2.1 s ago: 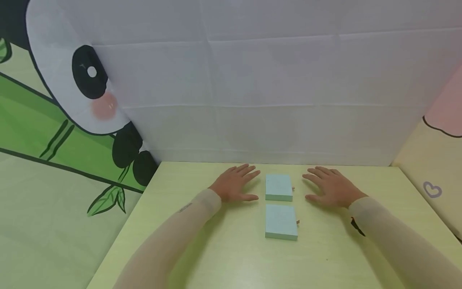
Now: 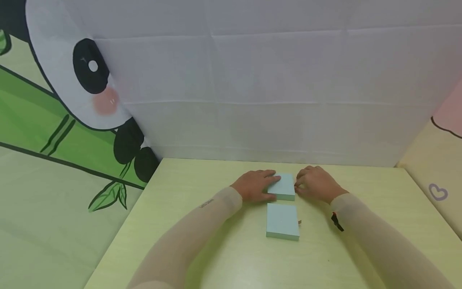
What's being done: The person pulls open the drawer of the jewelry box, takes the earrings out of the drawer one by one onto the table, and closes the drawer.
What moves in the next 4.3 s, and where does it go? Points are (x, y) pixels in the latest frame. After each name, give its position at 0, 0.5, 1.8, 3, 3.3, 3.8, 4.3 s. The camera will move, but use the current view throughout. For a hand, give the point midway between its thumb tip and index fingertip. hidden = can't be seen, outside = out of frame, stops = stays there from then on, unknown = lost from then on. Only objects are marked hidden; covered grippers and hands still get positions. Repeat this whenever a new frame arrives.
jewelry box drawer with black lining: hidden hidden (295, 187) (299, 188) (300, 188) (302, 188) (305, 189)
right hand: (288, 189) (288, 190) (292, 190) (300, 191) (302, 191) (307, 192) (311, 193)

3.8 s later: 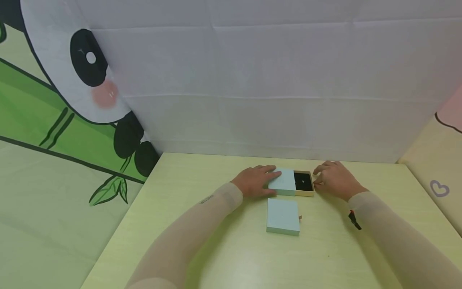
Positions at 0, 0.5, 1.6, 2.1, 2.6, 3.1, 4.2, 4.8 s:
right hand: (307, 187) (312, 187) (309, 178) (296, 180) stops

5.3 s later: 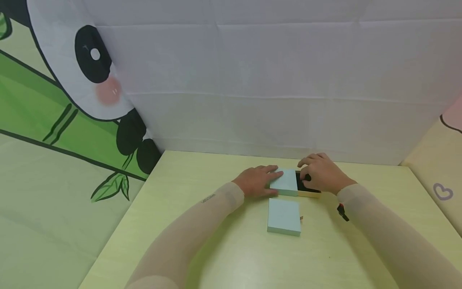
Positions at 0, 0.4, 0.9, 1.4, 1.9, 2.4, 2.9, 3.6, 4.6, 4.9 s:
small silver stud earring: (301, 180) (303, 179) (307, 177) (312, 177) (318, 178) (323, 180) (327, 182) (332, 185) stops
right hand: (295, 181) (297, 180) (301, 180) (306, 181) (311, 180) (317, 181) (320, 184) (326, 187) stops

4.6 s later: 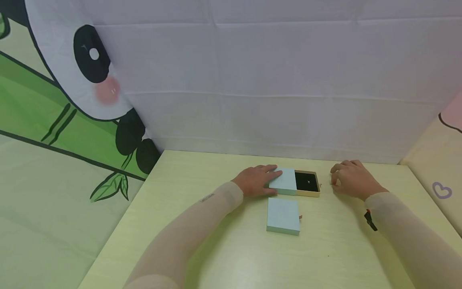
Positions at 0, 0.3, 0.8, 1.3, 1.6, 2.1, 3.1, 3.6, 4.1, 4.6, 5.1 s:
right hand: (326, 187) (326, 187) (326, 184) (325, 178) (323, 174) (313, 173) (303, 179) stops

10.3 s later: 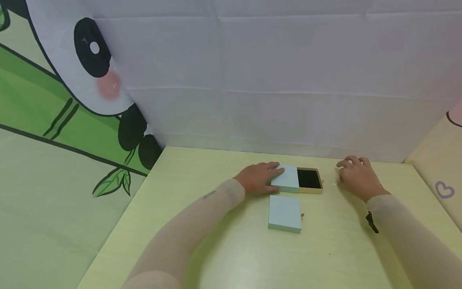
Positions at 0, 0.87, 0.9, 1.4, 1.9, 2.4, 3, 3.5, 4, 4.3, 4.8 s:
right hand: (335, 179) (333, 173) (333, 173) (322, 177) (316, 179) (315, 179) (315, 180) (306, 180) (299, 179) (294, 177) (292, 176)

